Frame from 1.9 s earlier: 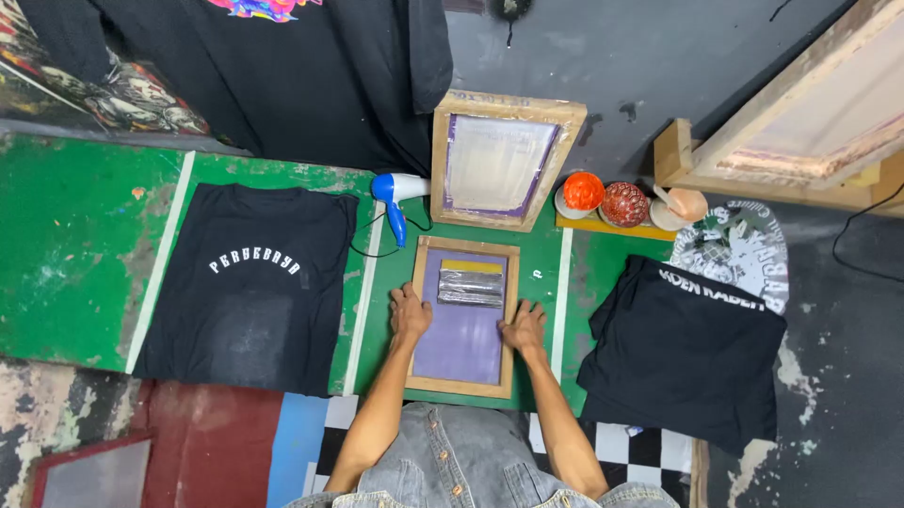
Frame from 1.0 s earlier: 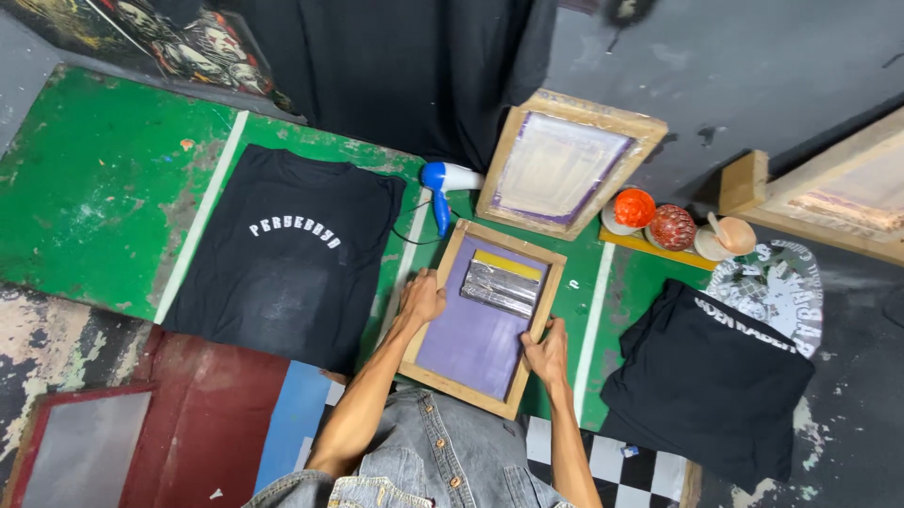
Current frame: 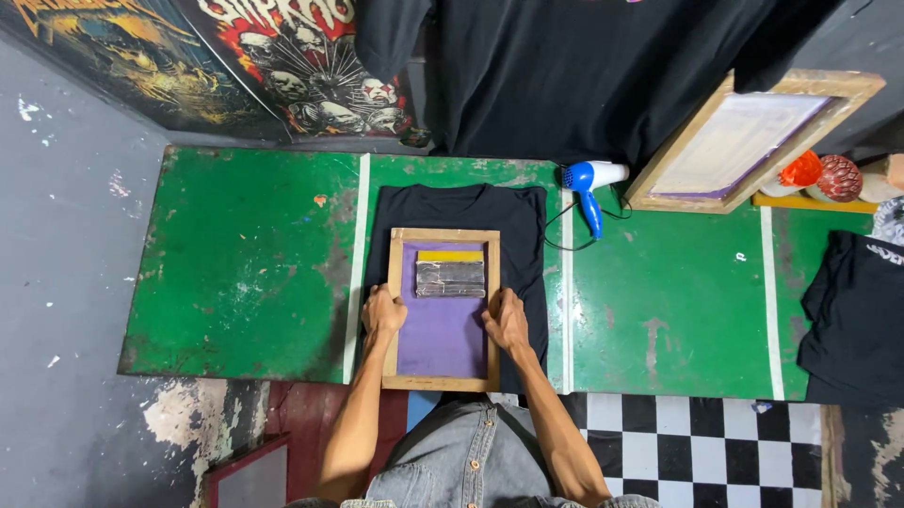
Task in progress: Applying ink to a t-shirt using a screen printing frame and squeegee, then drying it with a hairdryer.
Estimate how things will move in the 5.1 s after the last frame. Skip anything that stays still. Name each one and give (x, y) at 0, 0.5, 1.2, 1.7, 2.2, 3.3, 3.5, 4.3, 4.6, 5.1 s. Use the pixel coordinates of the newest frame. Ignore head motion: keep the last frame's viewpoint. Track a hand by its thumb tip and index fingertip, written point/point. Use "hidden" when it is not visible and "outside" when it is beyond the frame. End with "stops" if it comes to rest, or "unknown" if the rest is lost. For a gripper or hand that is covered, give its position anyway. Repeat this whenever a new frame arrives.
squeegee with yellow blade: (451, 274) (450, 272) (456, 276) (437, 266) (437, 262) (441, 274) (442, 257) (445, 324) (447, 256) (435, 355)
left hand: (397, 299)/(390, 294) (400, 300)/(391, 291) (448, 297)/(466, 263) (438, 273)/(443, 252) (438, 269)/(443, 248) (446, 284)/(445, 277) (445, 264)/(447, 258) (450, 336)/(446, 331) (449, 266)/(451, 256) (439, 364)/(444, 340)
right hand: (482, 315)/(497, 302) (484, 311)/(499, 299) (493, 306)/(500, 286) (491, 306)/(500, 286) (491, 306)/(499, 286) (494, 311)/(503, 291) (493, 310)/(501, 290) stops

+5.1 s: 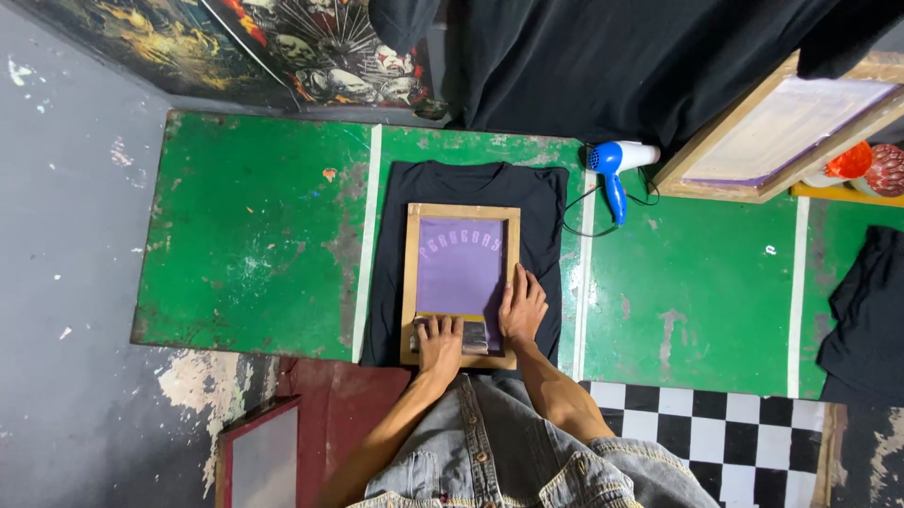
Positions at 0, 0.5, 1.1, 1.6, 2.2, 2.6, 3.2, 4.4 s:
squeegee with yellow blade: (449, 334) (453, 286) (452, 288) (453, 316) (452, 262) (446, 335) (453, 256) (443, 241)
left hand: (453, 344)/(458, 319) (453, 300)/(452, 298) (456, 295)/(460, 273) (457, 332)/(456, 324) (455, 271)/(460, 249) (447, 343)/(452, 320) (455, 269)/(453, 259) (424, 357)/(429, 341)
right hand: (507, 285)/(517, 264) (508, 283)/(518, 263) (508, 286)/(516, 265) (508, 286)/(517, 266) (505, 286)/(515, 264) (504, 285)/(513, 264) (502, 284)/(511, 265) (475, 368)/(487, 330)

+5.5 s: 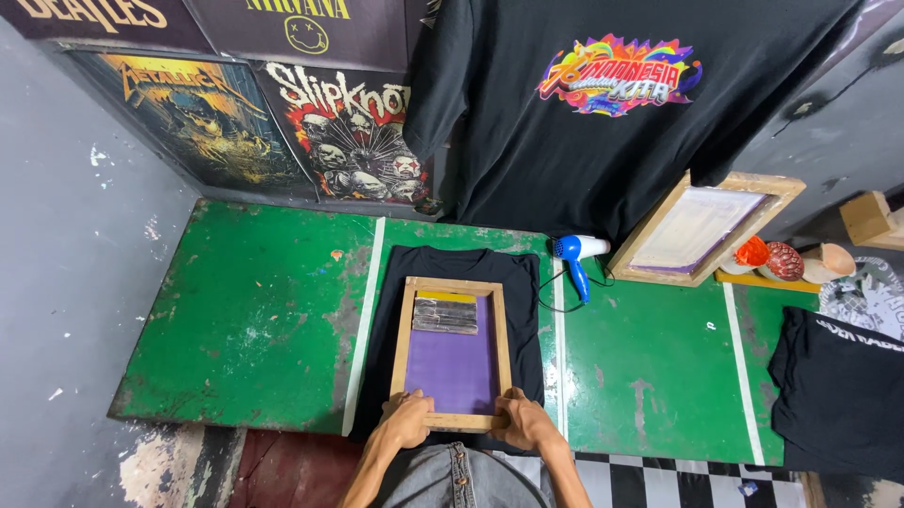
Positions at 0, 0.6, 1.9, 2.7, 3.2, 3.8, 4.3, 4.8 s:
squeegee with yellow blade: (445, 313) (445, 312) (447, 328) (445, 341) (442, 386) (448, 316) (441, 403) (450, 314)
left hand: (417, 425)/(426, 415) (416, 429)/(424, 421) (441, 347)/(459, 316) (454, 333)/(453, 328) (456, 398)/(451, 393) (463, 319)/(456, 311) (447, 410)/(445, 396) (460, 318)/(459, 316)
right hand: (497, 438)/(499, 413) (494, 438)/(498, 418) (502, 368)/(501, 348) (500, 368)/(500, 343) stops

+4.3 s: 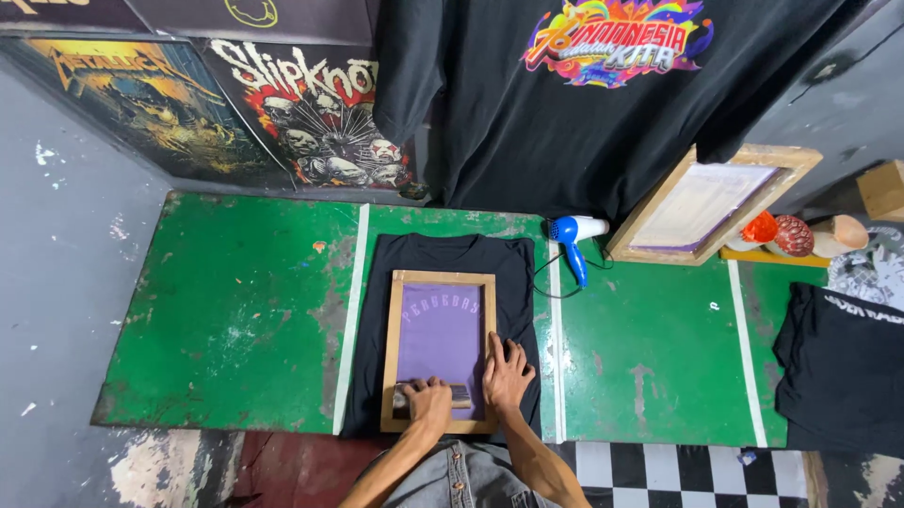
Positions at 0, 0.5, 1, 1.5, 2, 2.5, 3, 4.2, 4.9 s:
squeegee with yellow blade: (432, 397) (440, 302) (432, 380) (433, 379) (431, 304) (429, 403) (439, 315) (434, 329) (431, 313)
left hand: (438, 404)/(436, 390) (450, 308)/(449, 305) (443, 375)/(442, 369) (444, 394)/(441, 389) (444, 303)/(441, 295) (439, 400)/(438, 390) (451, 324)/(450, 318) (449, 346)/(440, 331) (431, 352)/(443, 310)

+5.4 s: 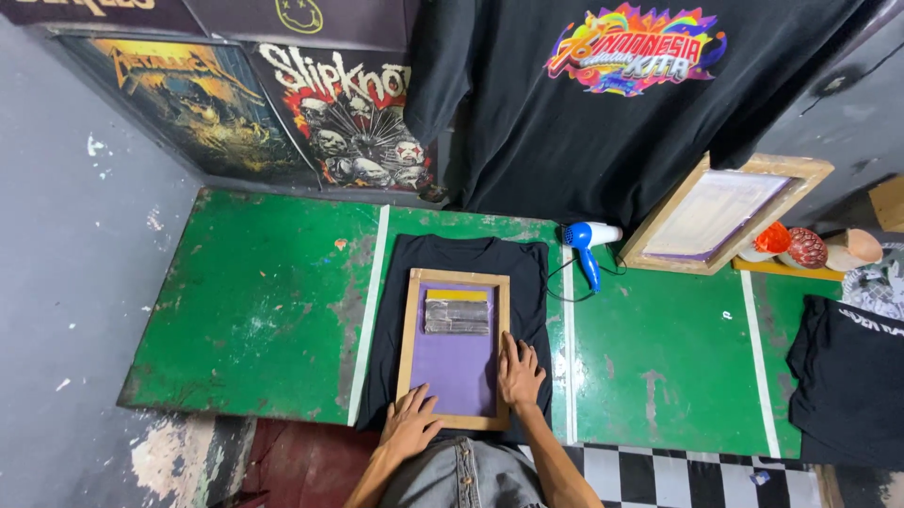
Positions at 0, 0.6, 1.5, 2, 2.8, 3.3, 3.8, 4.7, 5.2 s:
squeegee with yellow blade: (456, 312) (456, 312) (458, 302) (458, 303) (463, 309) (461, 308) (466, 309) (472, 325) (463, 392)
left hand: (442, 423)/(435, 397) (420, 416)/(428, 407) (419, 414)/(428, 403) (418, 422)/(425, 415) (441, 430)/(428, 414) (439, 352)/(444, 327) (446, 330)/(468, 298) (468, 332)/(470, 326) (459, 406)/(459, 398)
right hand: (502, 356)/(508, 332) (500, 426)/(497, 404) (508, 430)/(501, 410) (504, 436)/(501, 417) (496, 439)/(498, 420) (508, 363)/(520, 347) (515, 363)/(517, 346) stops

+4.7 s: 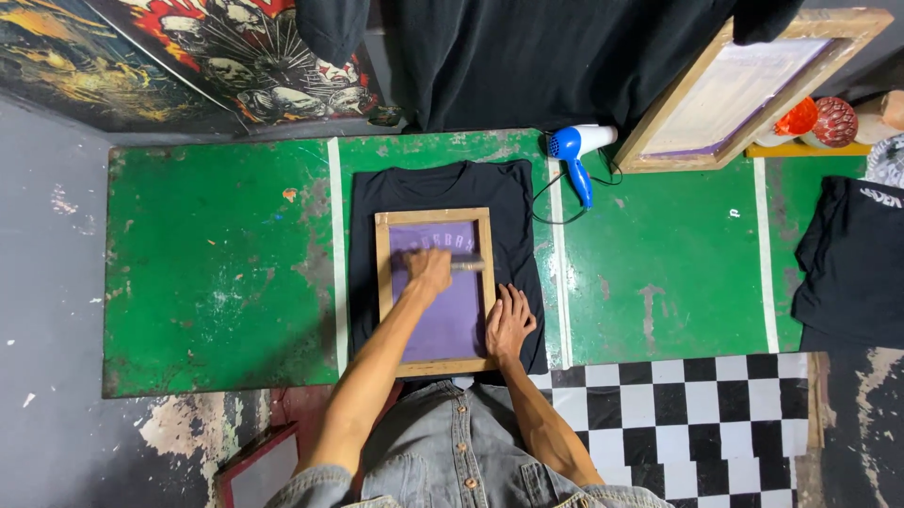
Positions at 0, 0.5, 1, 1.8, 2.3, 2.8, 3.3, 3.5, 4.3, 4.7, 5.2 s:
squeegee with yellow blade: (445, 262) (446, 330) (439, 225) (443, 339) (433, 231) (432, 337) (431, 311) (429, 254) (429, 339) (429, 314) (424, 232)
left hand: (442, 270)/(444, 262) (443, 344)/(443, 335) (436, 237)/(436, 227) (440, 352)/(441, 328) (431, 244)/(431, 232) (434, 351)/(434, 320) (427, 321)/(429, 318) (430, 264)/(428, 257) (421, 349)/(426, 323) (429, 326)/(428, 318) (427, 245)/(424, 224)

